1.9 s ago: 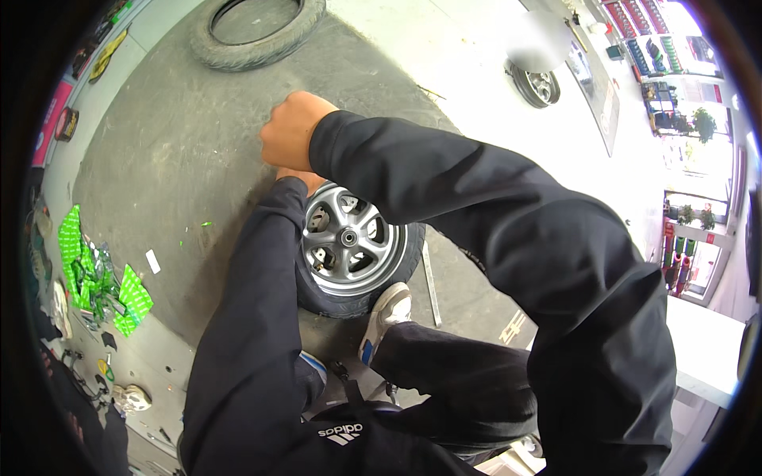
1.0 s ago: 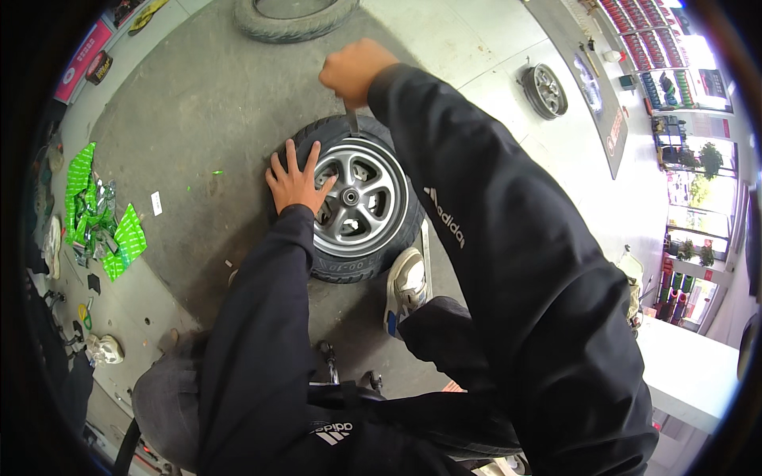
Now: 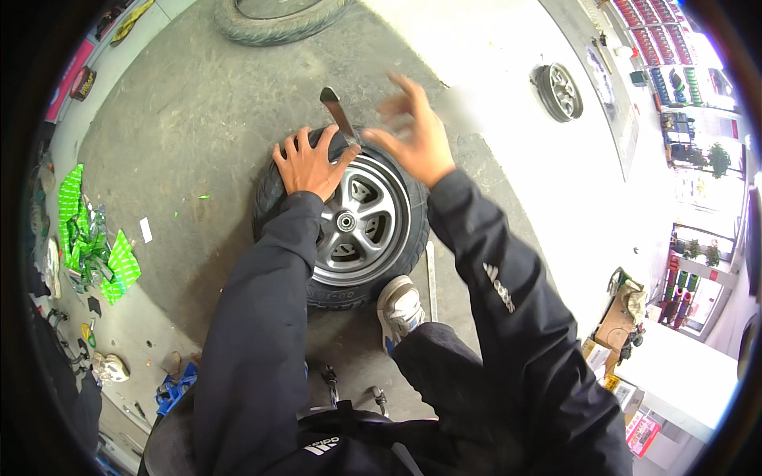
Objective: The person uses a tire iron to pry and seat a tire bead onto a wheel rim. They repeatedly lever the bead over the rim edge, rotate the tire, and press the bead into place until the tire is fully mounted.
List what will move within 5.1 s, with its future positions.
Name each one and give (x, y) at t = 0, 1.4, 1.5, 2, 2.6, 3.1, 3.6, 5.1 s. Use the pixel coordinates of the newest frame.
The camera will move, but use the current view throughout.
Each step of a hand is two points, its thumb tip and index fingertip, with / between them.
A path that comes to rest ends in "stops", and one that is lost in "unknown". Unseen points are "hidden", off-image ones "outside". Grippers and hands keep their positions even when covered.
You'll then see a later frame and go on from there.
black tire on silver wheel rim: (345, 220) (346, 206) (346, 208) (350, 202) (323, 195) (342, 214) (366, 205) (356, 90)
metal tire iron: (341, 118) (245, 117) (251, 116) (218, 139) hidden hidden hidden (306, 138)
left hand: (353, 150)/(329, 126) (270, 110)/(282, 115) (280, 112)/(290, 116) (235, 120)/(240, 124) (218, 223)/(249, 195) (331, 250)/(305, 227) (371, 262)/(276, 219) (327, 61)/outside
right hand: (361, 140)/(390, 75) (387, 196)/(421, 186) (388, 198)/(422, 188) (378, 194)/(416, 175) (366, 255)/(338, 212) (391, 306)/(438, 245) (385, 250)/(389, 217) (384, 68)/(401, 6)

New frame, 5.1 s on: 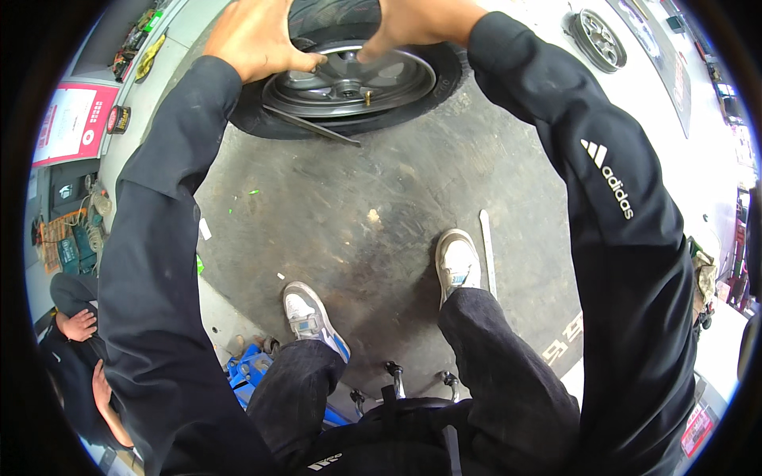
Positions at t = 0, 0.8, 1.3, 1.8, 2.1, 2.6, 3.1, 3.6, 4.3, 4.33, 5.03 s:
black tire on silver wheel rim: (345, 71) (347, 65) (347, 62) (373, 66) (399, 151) (415, 150) (413, 161) (387, 189) (389, 186) (385, 185) (380, 182)
metal tire iron: (310, 126) (315, 124) (314, 122) (323, 120) (340, 195) (357, 170) (355, 163) (327, 205) (328, 206) (324, 207) (323, 210)
left hand: (309, 54)/outside (308, 54)/outside (310, 40)/outside (344, 37)/outside (393, 104)/(407, 78) (344, 147)/(311, 120) (356, 132)/(330, 111) (313, 184)/(293, 158) (328, 133)/(305, 120) (336, 129)/(318, 116) (348, 126)/(357, 115)
right hand: (365, 44)/outside (369, 44)/outside (367, 39)/outside (395, 48)/outside (425, 116)/(441, 75) (467, 103)/(489, 98) (473, 127)/(495, 137) (439, 143)/(444, 146) (437, 153)/(442, 130) (433, 152)/(438, 128) (416, 135)/(423, 117)

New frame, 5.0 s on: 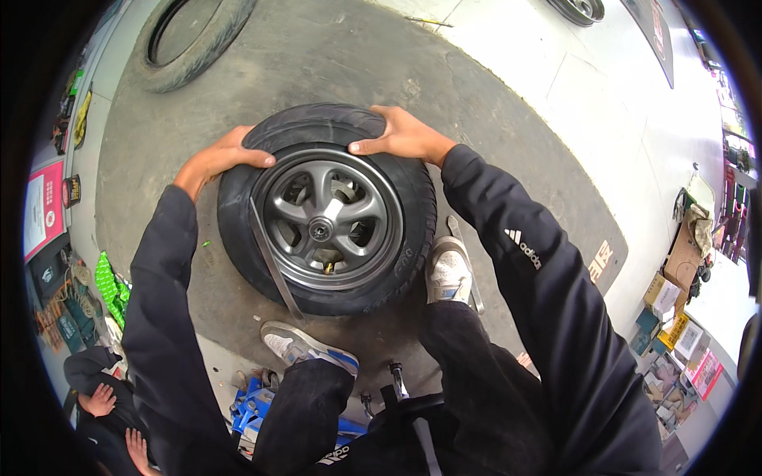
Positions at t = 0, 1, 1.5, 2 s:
black tire on silver wheel rim: (325, 214) (310, 219) (310, 220) (303, 217)
metal tire iron: (270, 262) (278, 287) (274, 284) (280, 286)
left hand: (271, 162)/(284, 139) (226, 189)/(233, 182) (236, 190)/(234, 172) (274, 166)/(275, 123)
right hand: (354, 151)/(362, 120) (367, 183)/(362, 156) (356, 179)/(364, 156) (331, 169)/(344, 138)

